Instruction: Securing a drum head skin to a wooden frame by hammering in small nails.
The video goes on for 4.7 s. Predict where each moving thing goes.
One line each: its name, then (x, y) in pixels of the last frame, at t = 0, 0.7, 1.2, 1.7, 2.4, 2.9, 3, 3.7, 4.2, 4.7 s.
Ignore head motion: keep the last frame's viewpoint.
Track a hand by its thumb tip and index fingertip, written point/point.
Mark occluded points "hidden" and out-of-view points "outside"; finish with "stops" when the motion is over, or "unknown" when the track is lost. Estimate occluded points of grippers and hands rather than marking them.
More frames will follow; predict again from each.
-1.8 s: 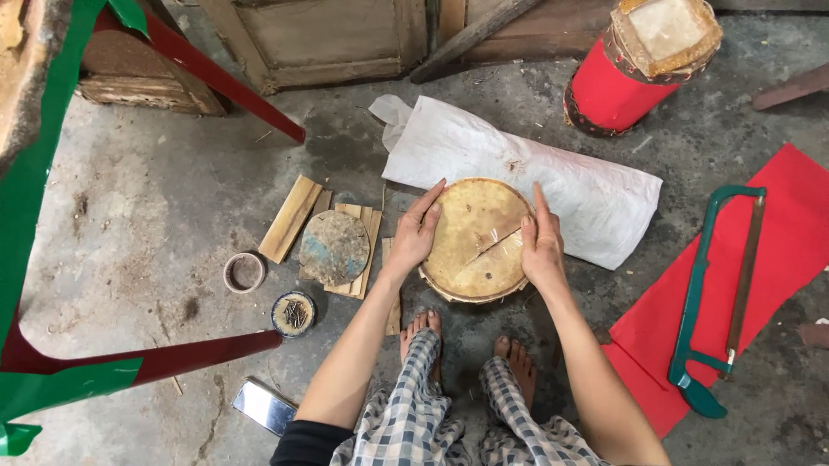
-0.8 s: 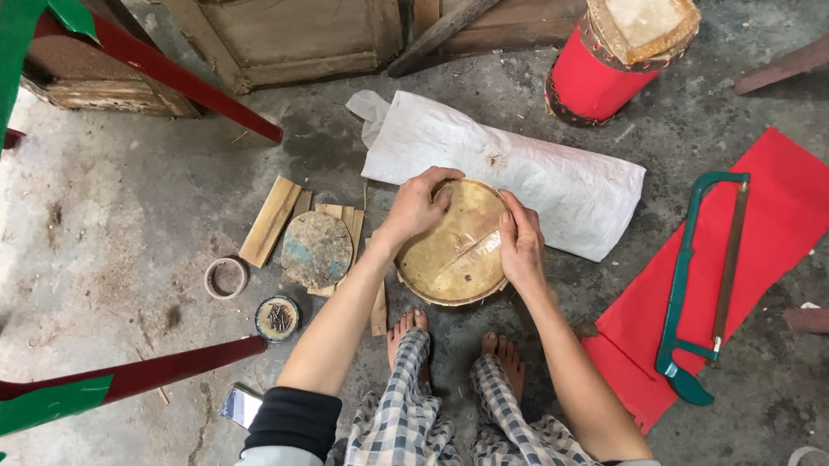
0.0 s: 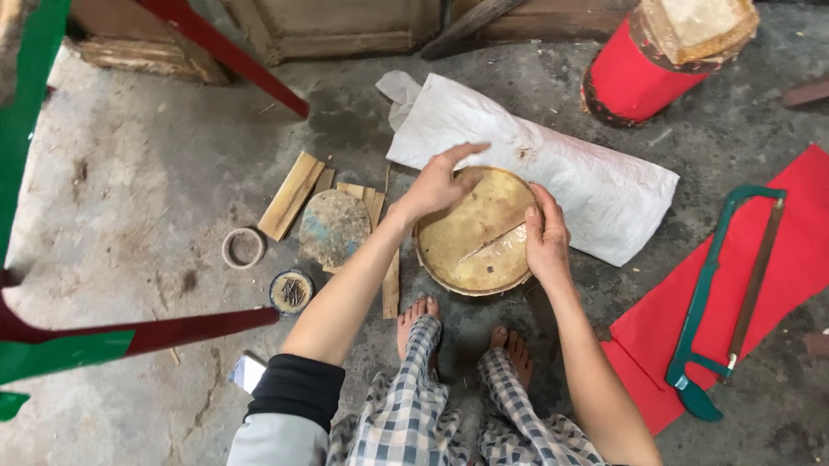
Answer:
small wooden drum with tan skin head: (478, 230) (473, 233) (475, 233) (472, 235) (474, 236) (465, 243) stops
left hand: (477, 174)/(486, 147) (416, 250)/(412, 246) (424, 251)/(417, 252) (432, 256)/(416, 252) (432, 256)/(416, 251) (433, 253)/(416, 251) (428, 253)/(413, 252) (290, 299)/(288, 294) (294, 292)/(284, 293) (280, 286)/(284, 284)
right hand: (532, 210)/(532, 184) (531, 211)/(531, 186) (532, 210)/(532, 186) (530, 212)/(532, 188) (535, 206)/(537, 181) (494, 266)/(513, 231) (502, 269)/(521, 234) (573, 340)/(581, 317) (565, 339)/(569, 316) (564, 339)/(567, 316)

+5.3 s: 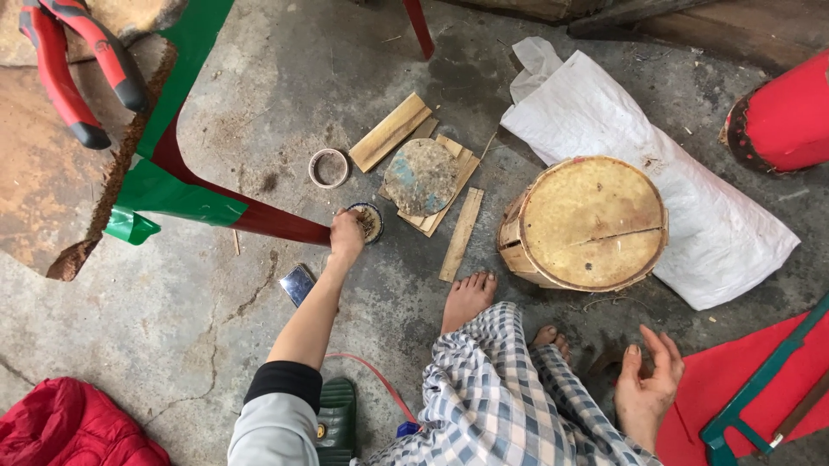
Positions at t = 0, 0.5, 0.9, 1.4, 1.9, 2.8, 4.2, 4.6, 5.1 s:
handful of small nails: hidden hidden hidden (337, 222) (368, 209) (465, 227) hidden hidden hidden
left hand: (355, 224)/(363, 221) (365, 225)/(363, 225) (369, 221)/(365, 222) (347, 219)/(341, 218) (360, 201)/(366, 188) (452, 228)/(467, 206) (376, 227)/(360, 199) (569, 301)/(580, 281) (359, 224)/(358, 217)
right hand: (631, 353)/(642, 332) (632, 356)/(643, 336) (630, 356)/(642, 338) (623, 354)/(633, 333) (632, 354)/(642, 334) (566, 272)/(568, 255) (579, 294)/(583, 285) (590, 283)/(585, 280) (596, 296)/(591, 289)

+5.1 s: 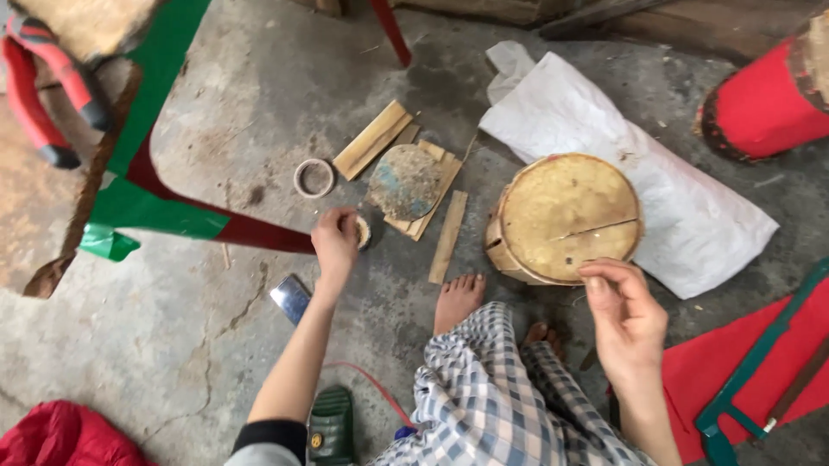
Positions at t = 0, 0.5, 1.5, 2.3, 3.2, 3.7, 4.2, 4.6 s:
left hand: (356, 220)/(355, 214) (350, 241)/(346, 236) (340, 226)/(342, 221) (356, 236)/(353, 238) (473, 222)/(480, 213) (480, 220)/(483, 217) (485, 233)/(488, 232) (483, 234)/(487, 233)
right hand: (587, 284)/(583, 277) (592, 282)/(582, 277) (599, 284)/(589, 277) (604, 286)/(594, 279) (599, 288)/(584, 281) (526, 262)/(525, 246) (505, 256)/(511, 239) (506, 256)/(513, 239)

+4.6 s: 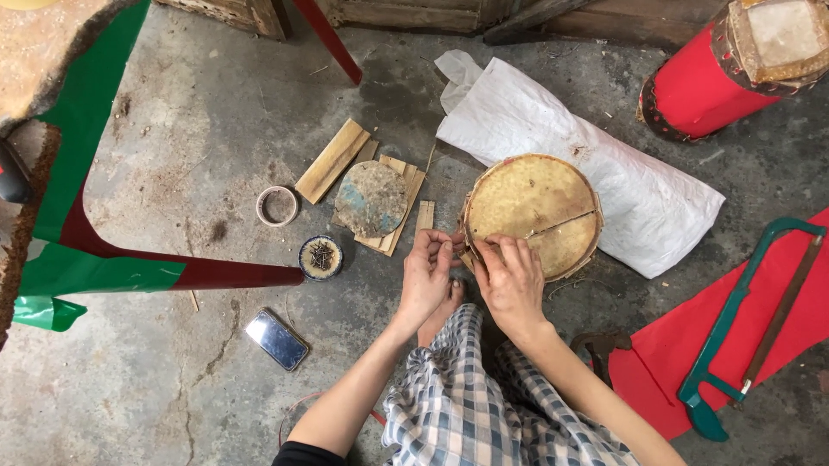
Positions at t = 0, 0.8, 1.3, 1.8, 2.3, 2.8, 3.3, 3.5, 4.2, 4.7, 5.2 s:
claw hammer with dark handle: (600, 356) (600, 356) (600, 356) (600, 356) (600, 356) (600, 356) (600, 356) (600, 356) (625, 384) (736, 368) (633, 390)
small metal nail: (457, 243) (463, 233) (470, 235) (476, 238) (476, 235) (474, 239) (471, 238) (471, 239) (476, 244) stops
left hand: (446, 242)/(451, 241) (458, 236)/(460, 231) (463, 236)/(467, 232) (470, 239)/(472, 235) (472, 238)/(473, 233) (471, 237)/(472, 238) (467, 238)/(468, 242) (467, 244)/(465, 240) (475, 252)/(470, 245) stops
right hand: (473, 260)/(476, 243) (472, 256)/(474, 245) (473, 257)/(475, 246) (473, 257)/(475, 247) (477, 259)/(478, 245) (562, 287)/(557, 274) (700, 418)/(711, 419) (624, 419)/(642, 416) (623, 401)/(638, 395) (706, 387)/(730, 389) (613, 401)/(630, 402)

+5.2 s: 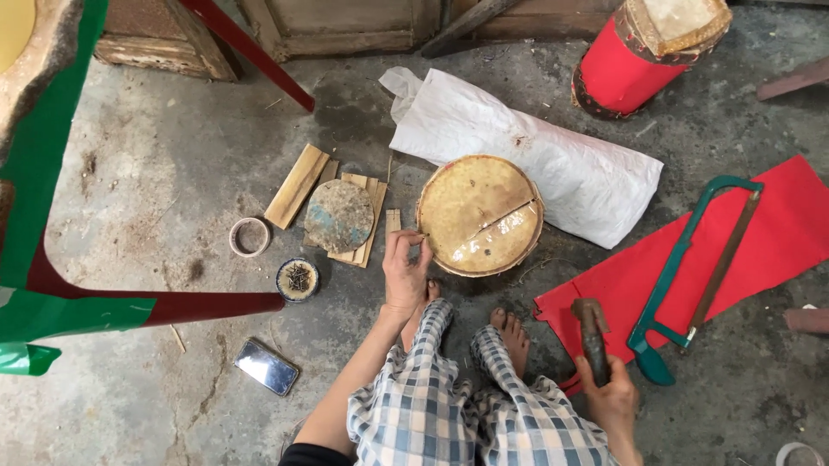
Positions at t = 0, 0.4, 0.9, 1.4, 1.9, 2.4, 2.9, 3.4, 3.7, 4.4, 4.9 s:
claw hammer with dark handle: (595, 349) (586, 376) (589, 384) (589, 384) (589, 384) (588, 381) (593, 385) (590, 378) (614, 382) (441, 232) (443, 232)
right hand: (583, 365)/(599, 363) (589, 400)/(603, 388) (595, 339)/(600, 324) (522, 181)/(519, 162) (537, 182)/(528, 160) (578, 382)/(580, 368) (574, 415)/(592, 409) (586, 388)/(598, 377) (612, 396)/(629, 379) (451, 261)/(448, 229) (454, 261)/(453, 230)

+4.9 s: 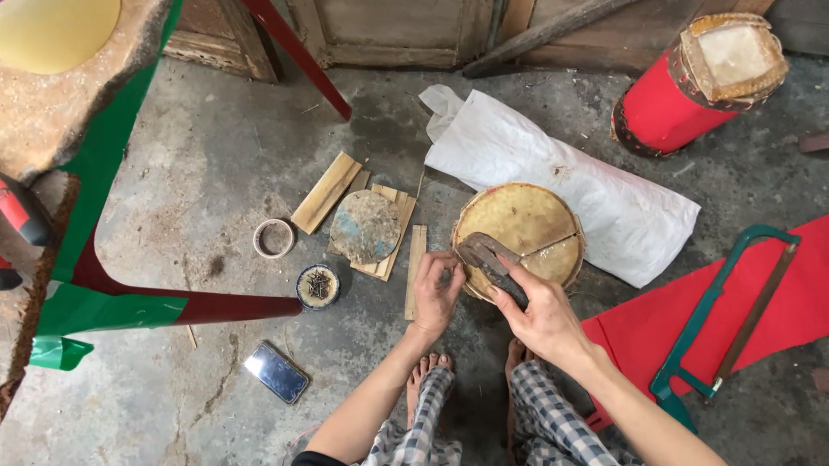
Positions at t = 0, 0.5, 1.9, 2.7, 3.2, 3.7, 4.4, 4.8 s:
claw hammer with dark handle: (497, 271) (495, 277) (491, 278) (491, 284) (491, 285) (488, 287) (491, 280) (494, 277)
right hand: (493, 295)/(493, 263) (488, 293)/(485, 262) (486, 298)/(488, 277) (482, 296)/(484, 281) (481, 298)/(485, 272) (482, 304)/(484, 272) (483, 297)/(490, 270) (487, 295)/(492, 268)

